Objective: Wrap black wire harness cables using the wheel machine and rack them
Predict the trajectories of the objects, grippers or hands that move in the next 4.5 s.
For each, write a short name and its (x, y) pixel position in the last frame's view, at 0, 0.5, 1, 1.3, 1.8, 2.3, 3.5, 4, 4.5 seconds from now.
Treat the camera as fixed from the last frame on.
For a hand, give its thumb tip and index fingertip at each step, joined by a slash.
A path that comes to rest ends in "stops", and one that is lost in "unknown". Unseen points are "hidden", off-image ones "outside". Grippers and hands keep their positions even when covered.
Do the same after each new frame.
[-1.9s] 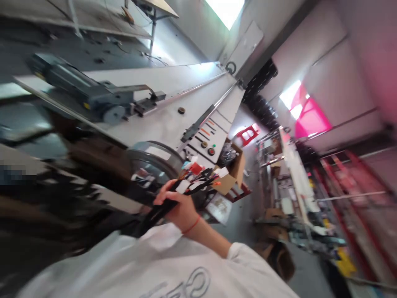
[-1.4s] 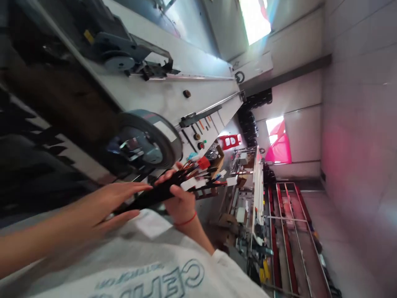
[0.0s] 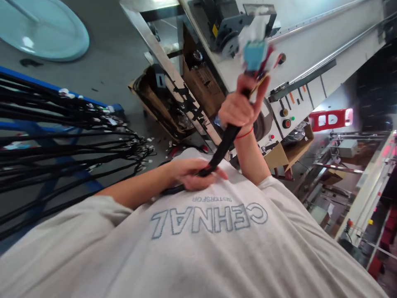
black wire harness with coloured connectors: (220, 153) (218, 143) (221, 134) (227, 120) (229, 122) (226, 130) hidden hidden (217, 130)
dark metal sliding clamp bar: (302, 81) (302, 81) (302, 81) (302, 81) (302, 81) (302, 81) (302, 83) (271, 101) (286, 94)
left hand: (210, 163)/(214, 179) (203, 161)/(199, 167) (208, 143)/(205, 150) (226, 120)/(224, 126) (224, 126)/(221, 133) (224, 133)/(222, 133) unknown
right hand: (266, 79)/(243, 91) (240, 93)/(239, 107) (248, 118)/(242, 116) (230, 131)/(233, 128) (233, 128)/(235, 133) (230, 128)/(227, 126) (281, 82)/(286, 83) (274, 87)/(276, 99) (285, 110)/(283, 107)

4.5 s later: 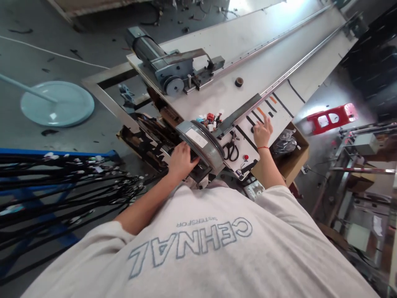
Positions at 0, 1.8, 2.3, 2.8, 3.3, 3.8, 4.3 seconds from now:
black wire harness with coloured connectors: (185, 161) hidden hidden (178, 171) (194, 162) (193, 161) hidden
right hand: (256, 124)/(257, 121) (264, 133)/(268, 133) (265, 137)/(267, 132) unknown

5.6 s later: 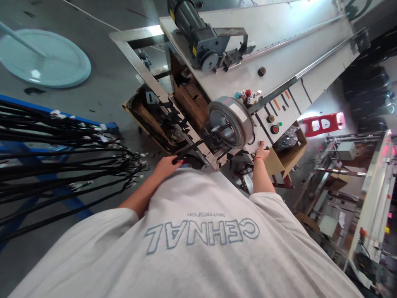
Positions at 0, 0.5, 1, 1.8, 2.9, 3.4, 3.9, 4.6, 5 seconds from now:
black wire harness with coloured connectors: (192, 148) (198, 146) (205, 137) (196, 142) (204, 139) (209, 136) (214, 128) (211, 120) (207, 121)
black-handled scissors: (253, 136) (253, 136) (253, 136) (253, 136) (253, 136) (253, 136) (251, 137) (247, 139) (212, 149)
left hand: (184, 161)/(181, 164) (197, 152)/(192, 156) (205, 141)/(201, 151) (172, 162)/(168, 165) (205, 146)/(202, 150) (203, 137)/(204, 139) (212, 139)/(213, 130) (212, 117)/(203, 113) (211, 119)/(204, 110)
right hand: (263, 142)/(264, 148) (263, 141)/(264, 148) (264, 142)/(264, 148) (262, 141)/(264, 148) (261, 142)/(263, 147) (252, 112)/(251, 114) (245, 117)/(239, 122) (244, 141)/(248, 140) (222, 133)/(211, 155)

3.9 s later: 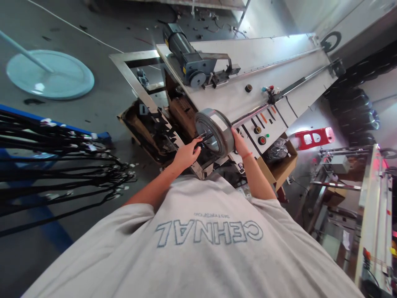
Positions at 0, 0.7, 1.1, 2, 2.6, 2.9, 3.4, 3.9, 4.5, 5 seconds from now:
black wire harness with coloured connectors: (203, 138) (201, 130) (196, 130) (209, 143) (201, 144) (191, 151) (190, 149) (198, 136) (203, 135) (201, 143)
black-handled scissors: (238, 147) (236, 149) (196, 157) (237, 148) stops
left hand: (199, 148)/(200, 140) (198, 127)/(191, 123) (198, 128)/(192, 120) (210, 142)/(211, 148) (195, 147)/(203, 142) (174, 165)/(179, 157) (183, 163)/(182, 161) (194, 138)/(195, 143) (198, 140)/(198, 146) (202, 148)/(201, 146)
right hand: (231, 127)/(226, 132) (232, 150)/(236, 149) (206, 141)/(194, 163) (243, 142)/(243, 143) (258, 136)/(265, 135) (258, 137)/(265, 135) (259, 135)/(266, 134) (194, 153)/(196, 145) (205, 143)/(205, 143) (199, 134)/(200, 124)

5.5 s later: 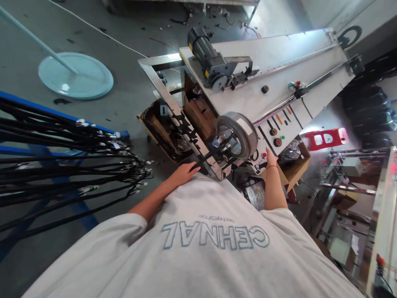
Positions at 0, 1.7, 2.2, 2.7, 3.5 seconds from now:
black wire harness with coloured connectors: (214, 154) (210, 149) (203, 150) (207, 152) (217, 147)
left hand: (199, 168)/(198, 167) (207, 156)/(203, 160) (185, 168)/(179, 175) (201, 161)/(194, 168) (214, 152)/(209, 159)
right hand: (268, 148)/(277, 151) (267, 153)/(272, 159) stops

